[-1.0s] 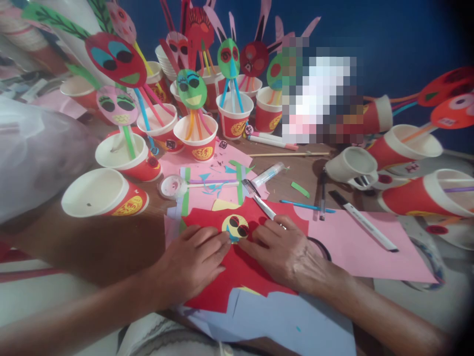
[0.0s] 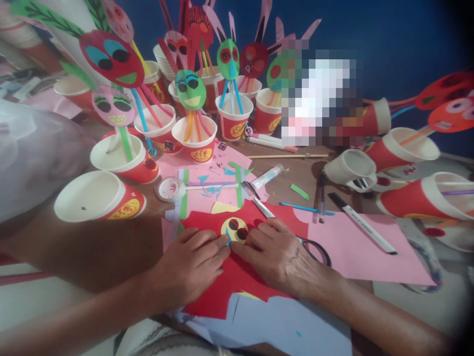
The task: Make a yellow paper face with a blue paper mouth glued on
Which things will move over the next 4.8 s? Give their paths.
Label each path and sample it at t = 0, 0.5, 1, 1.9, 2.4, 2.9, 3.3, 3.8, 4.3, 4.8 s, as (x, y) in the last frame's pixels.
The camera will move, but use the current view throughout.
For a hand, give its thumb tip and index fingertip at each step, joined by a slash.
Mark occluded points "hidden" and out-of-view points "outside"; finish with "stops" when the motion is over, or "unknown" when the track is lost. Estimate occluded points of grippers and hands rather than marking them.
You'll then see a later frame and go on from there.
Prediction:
white glue tube: (267, 176) (267, 176) (261, 181) (264, 202) (276, 189) (283, 185) (249, 255) (240, 274) (237, 268) (238, 267)
left hand: (222, 263)/(230, 252) (221, 261)/(231, 254) (221, 262)/(230, 252) (220, 262)/(230, 253) (221, 263)/(230, 254) (222, 264)/(231, 252) (229, 287)/(224, 259) (230, 300)/(230, 252) (225, 281)/(228, 254) (224, 272)/(229, 253)
right hand: (246, 247)/(232, 243) (280, 189)/(268, 187) (269, 185)/(261, 178) (268, 200)/(258, 211) (276, 195)/(263, 199) (271, 201)/(265, 196) (236, 277)/(230, 262) (231, 291)/(227, 278) (246, 281)/(236, 262) (243, 281)/(242, 265)

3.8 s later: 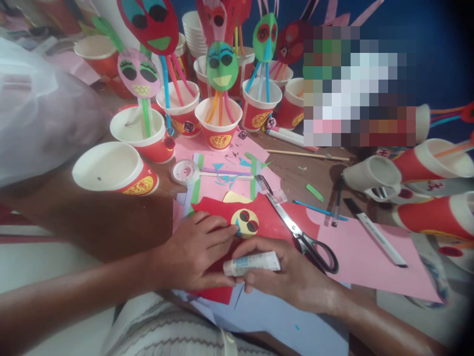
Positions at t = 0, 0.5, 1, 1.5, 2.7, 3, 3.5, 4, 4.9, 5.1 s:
white glue tube: (253, 263) (249, 258) (249, 256) (246, 258) (245, 256) (245, 256) (245, 255) (288, 241) (258, 242) (256, 241)
left hand: (237, 286)/(240, 241) (234, 268)/(238, 243) (232, 260)/(238, 242) (229, 261)/(238, 243) (231, 259)/(238, 241) (230, 260)/(239, 241) (230, 258)/(239, 240) (234, 271)/(237, 243) (230, 256)/(234, 245) (228, 252)/(232, 246)
right hand: (242, 278)/(237, 266) (256, 271)/(248, 252) (255, 271)/(252, 255) (253, 274)/(249, 246) (260, 269)/(269, 271) (256, 265)/(264, 262) (253, 265)/(264, 264) (280, 251)/(280, 235) (256, 245)/(247, 233) (257, 244)/(245, 233)

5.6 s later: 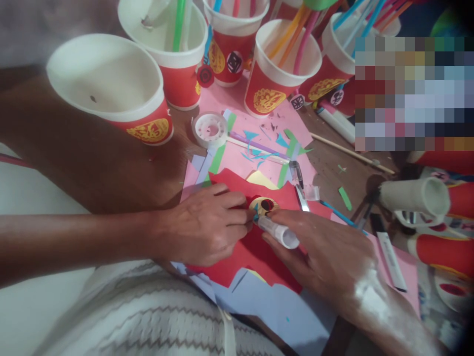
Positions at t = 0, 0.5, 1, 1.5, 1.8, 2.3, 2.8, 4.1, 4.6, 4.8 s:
white glue tube: (278, 232) (286, 240) (292, 237) (284, 234) (282, 232) (283, 239) (404, 234) (308, 268) (287, 271) (291, 272)
left hand: (242, 234)/(236, 236) (241, 234)/(241, 233) (242, 231)/(246, 230) (242, 231)/(242, 232) (242, 231)/(243, 231) (242, 231)/(240, 232) (244, 228)/(252, 227) (250, 231)/(260, 227) (249, 234)/(258, 227) (248, 233)/(257, 230)
right hand: (272, 235)/(269, 226) (282, 241)/(275, 229) (288, 240)/(281, 224) (275, 234)/(276, 231) (274, 232)/(273, 228) (283, 242)/(276, 235) (403, 223)/(401, 215) (303, 262)/(302, 264) (284, 264)/(282, 263) (289, 264)/(288, 263)

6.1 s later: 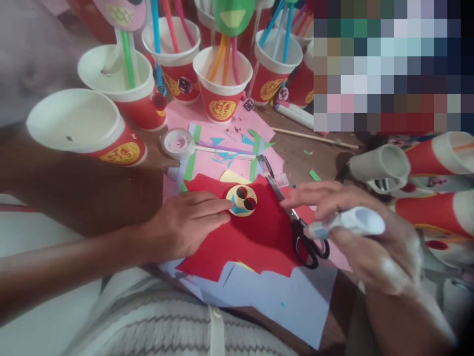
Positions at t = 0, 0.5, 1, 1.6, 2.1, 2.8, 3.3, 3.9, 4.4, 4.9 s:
white glue tube: (350, 222) (331, 205) (322, 209) (323, 205) (314, 197) (291, 148) (260, 161) stops
left hand: (213, 222)/(231, 221) (216, 218)/(238, 217) (201, 209)/(231, 203) (224, 235)/(234, 216) (222, 236)/(234, 217) (258, 163)/(271, 149) (265, 156)/(268, 165) (256, 151)/(263, 163) (254, 148)/(261, 160) (254, 147)/(264, 160)
right hand: (323, 226)/(315, 226) (324, 191)/(311, 195) (329, 183)/(305, 201) (331, 178)/(308, 196) (329, 173)/(304, 191) (302, 160)/(296, 158) (269, 173)/(241, 191) (256, 192)/(242, 186) (260, 185)/(239, 182) (261, 182)/(241, 185)

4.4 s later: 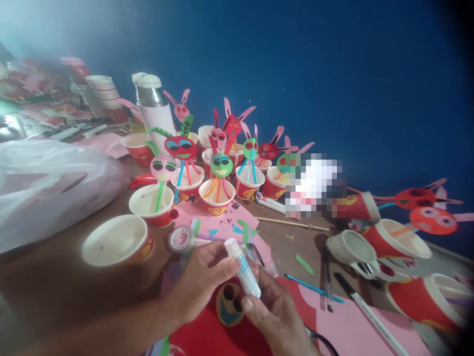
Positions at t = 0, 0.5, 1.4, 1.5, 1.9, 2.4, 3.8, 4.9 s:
white glue tube: (244, 268) (244, 268) (242, 268) (242, 268) (240, 271) (219, 232) (242, 272) (280, 238)
clear glue cap: (271, 269) (271, 269) (271, 269) (271, 269) (271, 269) (271, 269) (269, 273) (258, 234)
left hand: (240, 261)/(247, 266) (240, 259)/(250, 265) (239, 259)/(249, 265) (239, 257)/(248, 264) (238, 265)/(250, 264) (220, 229)/(232, 229) (245, 279)/(251, 272) (230, 243)/(235, 243)
right hand: (248, 294)/(233, 286) (248, 290)/(235, 289) (243, 296)/(239, 294) (244, 297)/(239, 293) (249, 297)/(238, 317) (281, 252)/(282, 260) (265, 287)/(260, 264) (292, 243)/(290, 236)

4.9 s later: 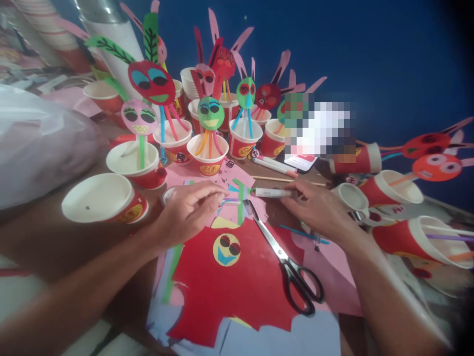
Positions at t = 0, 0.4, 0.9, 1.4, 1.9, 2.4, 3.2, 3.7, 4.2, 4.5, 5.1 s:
yellow paper face: (227, 249) (227, 249) (227, 249) (235, 239) (252, 220) (255, 213) (237, 189) (244, 195) (249, 194) (249, 195) (242, 200)
blue paper mouth: (224, 258) (224, 258) (224, 258) (232, 246) (249, 227) (252, 221) (237, 197) (244, 204) (248, 203) (248, 203) (242, 208)
left hand: (221, 196)/(227, 197) (224, 204)/(229, 209) (226, 206)/(233, 209) (229, 202)/(232, 209) (237, 216)/(231, 228) (236, 209)/(239, 223) (230, 199)/(227, 213) (235, 207)/(233, 221) (229, 207)/(234, 213) (229, 208)/(233, 216) (244, 216)/(243, 217)
right hand: (286, 197)/(284, 191) (256, 219)/(249, 222) (236, 233)/(233, 235) (248, 227)/(249, 235) (264, 202)/(262, 209) (266, 200)/(267, 212) (255, 204)/(250, 217) (251, 209)/(250, 218) (253, 206)/(259, 217) (254, 206)/(261, 217) (249, 214)/(251, 224)

